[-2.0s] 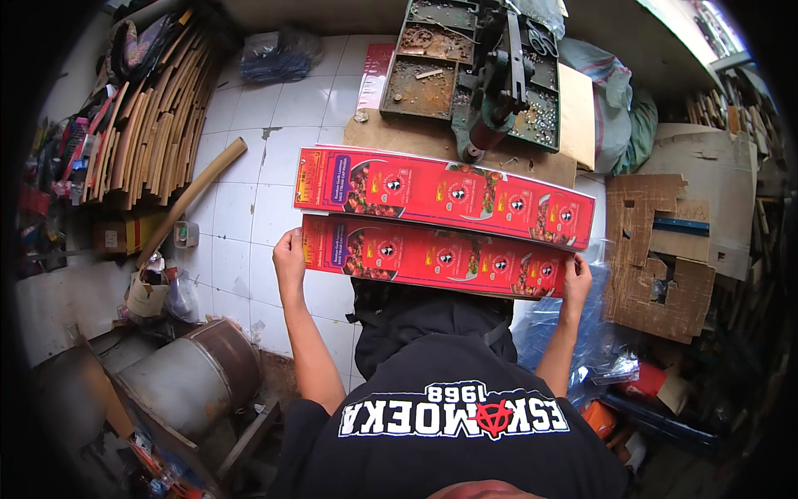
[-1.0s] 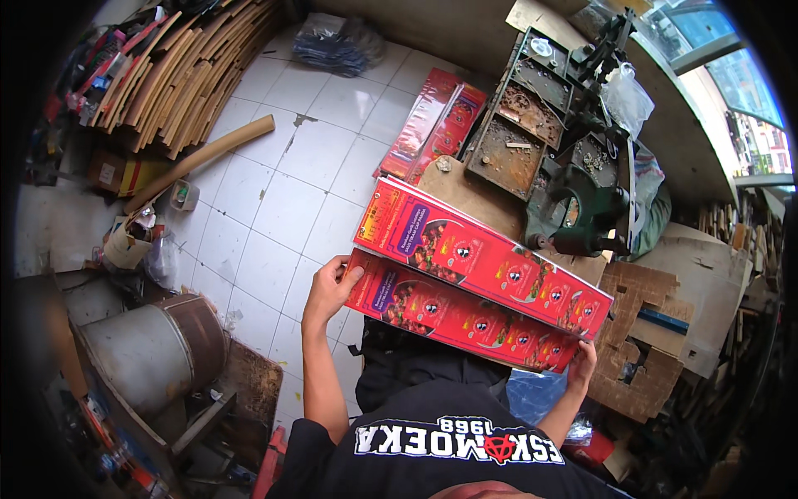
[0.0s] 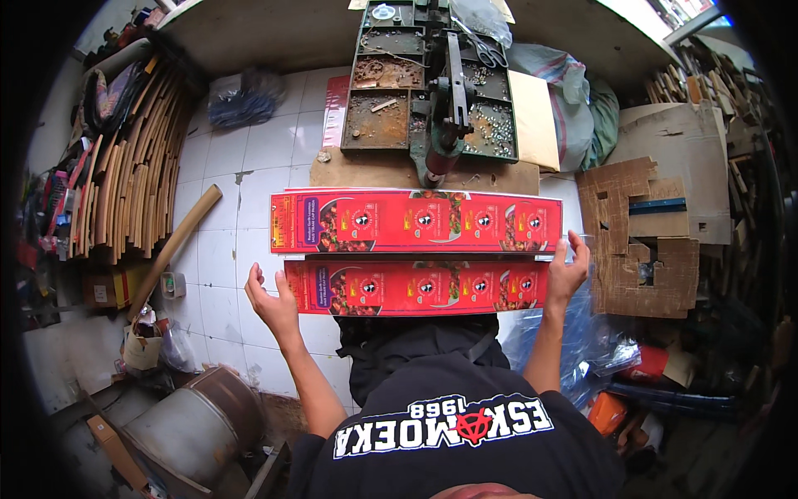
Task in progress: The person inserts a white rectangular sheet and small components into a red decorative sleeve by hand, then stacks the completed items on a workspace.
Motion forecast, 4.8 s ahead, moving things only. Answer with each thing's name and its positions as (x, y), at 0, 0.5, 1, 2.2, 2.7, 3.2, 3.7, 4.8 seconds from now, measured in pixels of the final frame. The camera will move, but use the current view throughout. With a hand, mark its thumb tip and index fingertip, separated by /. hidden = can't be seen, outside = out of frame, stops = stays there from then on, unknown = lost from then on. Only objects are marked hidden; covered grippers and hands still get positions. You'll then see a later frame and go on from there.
left hand: (278, 274)/(261, 264) (360, 192)/(356, 181) (360, 194)/(358, 188) stops
right hand: (563, 241)/(571, 233) (492, 143)/(491, 132) (486, 132)/(476, 126) (487, 119)/(489, 115) (483, 121)/(483, 116) stops

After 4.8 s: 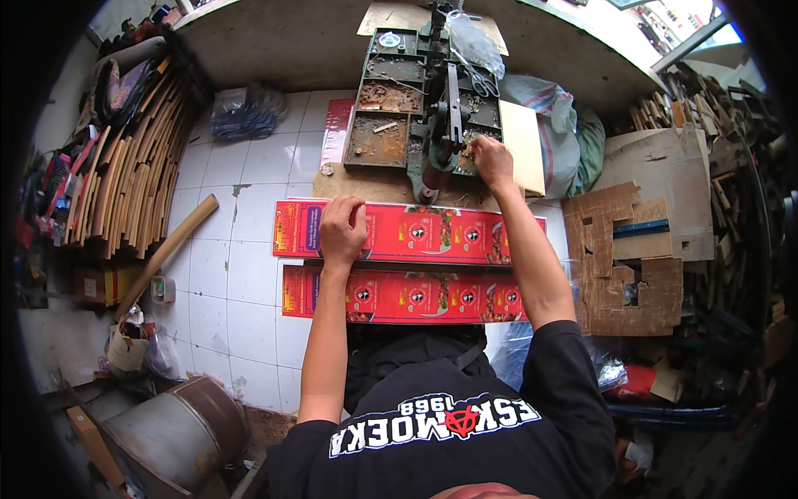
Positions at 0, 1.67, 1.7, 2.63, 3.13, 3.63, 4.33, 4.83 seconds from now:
handful of small metal eyelets: hidden (466, 207) (466, 208) hidden hidden hidden hidden (486, 162)
right hand: (475, 147)/(474, 146) (480, 194)/(467, 190) (480, 193)/(468, 192) (484, 136)/(487, 134) (481, 163)/(474, 154) (487, 154)/(482, 151) (488, 148)/(488, 145) (491, 162)/(484, 157)

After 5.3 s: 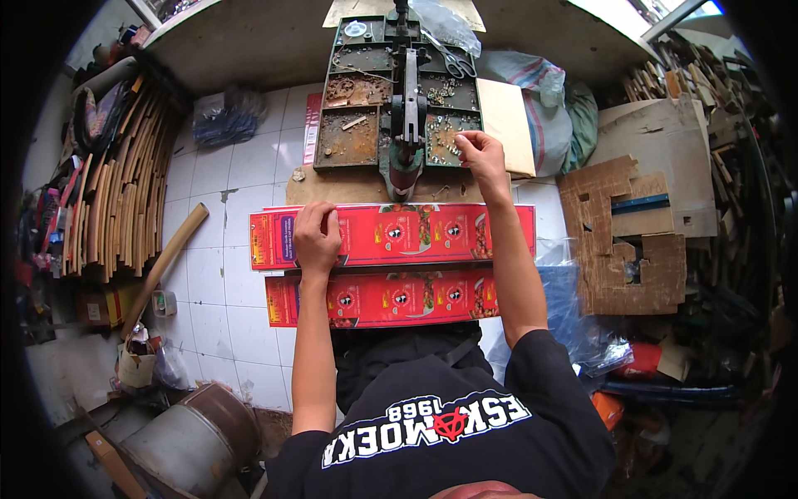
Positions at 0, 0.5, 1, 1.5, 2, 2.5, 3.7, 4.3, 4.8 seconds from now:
handful of small metal eyelets: (459, 140) hidden hidden hidden hidden (454, 184) (421, 265) hidden hidden
left hand: (331, 212)/(331, 207) (331, 212)/(330, 208) (330, 212)/(330, 207) (331, 212)/(330, 207) (332, 212)/(331, 207) (339, 215)/(336, 206) (405, 276)/(411, 268) (326, 202)/(322, 189) (328, 205)/(329, 196)
right hand: (457, 136)/(456, 138) (435, 141)/(436, 137) (447, 195)/(438, 187) (444, 148)/(443, 139) (456, 139)/(455, 136) (453, 184)/(445, 179) (433, 269)/(432, 263) (448, 122)/(445, 119) (444, 120)/(439, 116)

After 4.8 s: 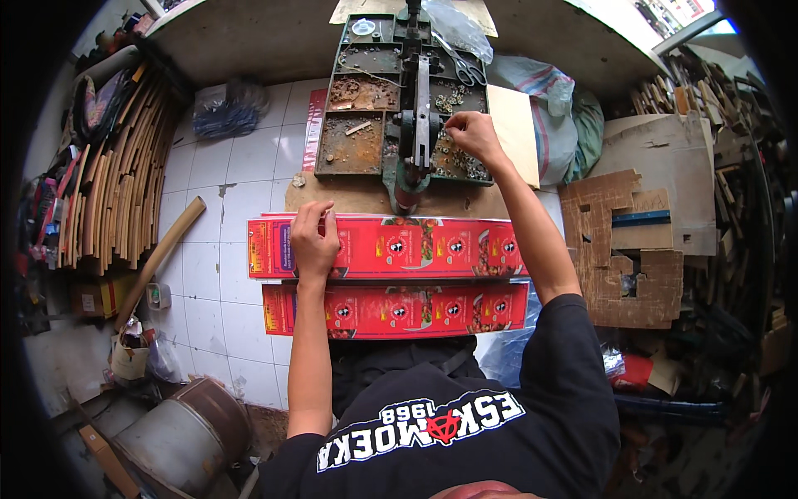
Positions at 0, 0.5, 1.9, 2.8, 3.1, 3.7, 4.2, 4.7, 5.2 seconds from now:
right hand: (451, 129)/(446, 124) (460, 130)/(453, 127) (459, 139)/(451, 137) (450, 153)/(443, 152) (464, 163)/(455, 163) (479, 158)/(473, 158) (482, 162)/(480, 164) (470, 158)/(464, 157) (464, 135)/(455, 133)

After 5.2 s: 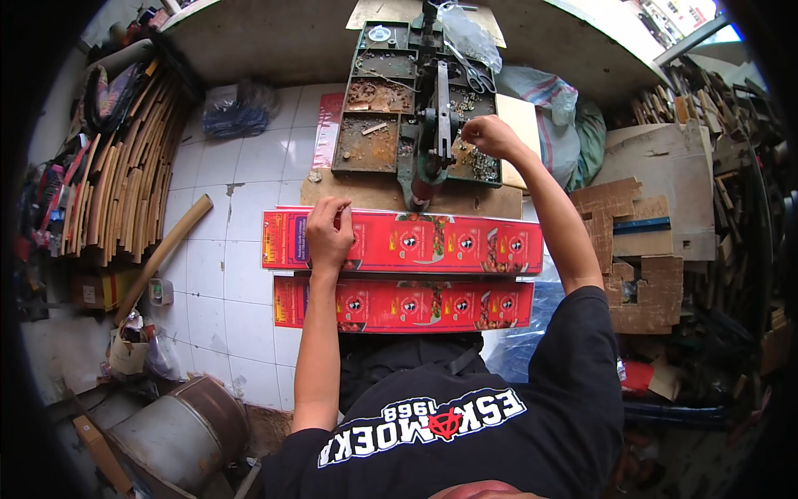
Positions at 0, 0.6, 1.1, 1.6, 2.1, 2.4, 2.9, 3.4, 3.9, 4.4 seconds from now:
right hand: (473, 139)/(464, 137) (472, 152)/(467, 151) (468, 132)/(464, 130) (490, 146)/(484, 144) (473, 129)/(467, 128) (480, 132)/(472, 130) (473, 125)/(466, 123) (480, 127)/(478, 124) (486, 140)/(482, 138) (485, 129)/(481, 127)

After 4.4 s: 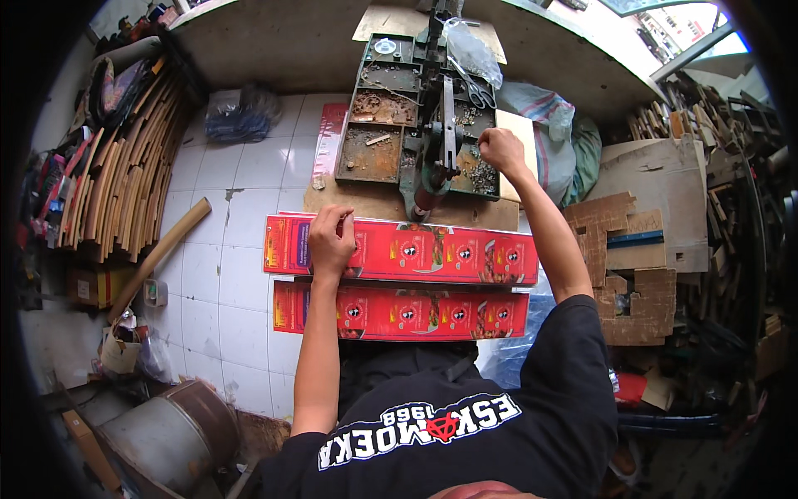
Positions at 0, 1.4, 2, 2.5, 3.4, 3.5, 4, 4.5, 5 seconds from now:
right hand: (485, 142)/(481, 141) (494, 140)/(489, 137) (499, 148)/(494, 149) (506, 148)/(501, 150) (501, 147)/(498, 149) (499, 145)/(494, 146) (495, 142)/(491, 143) stops

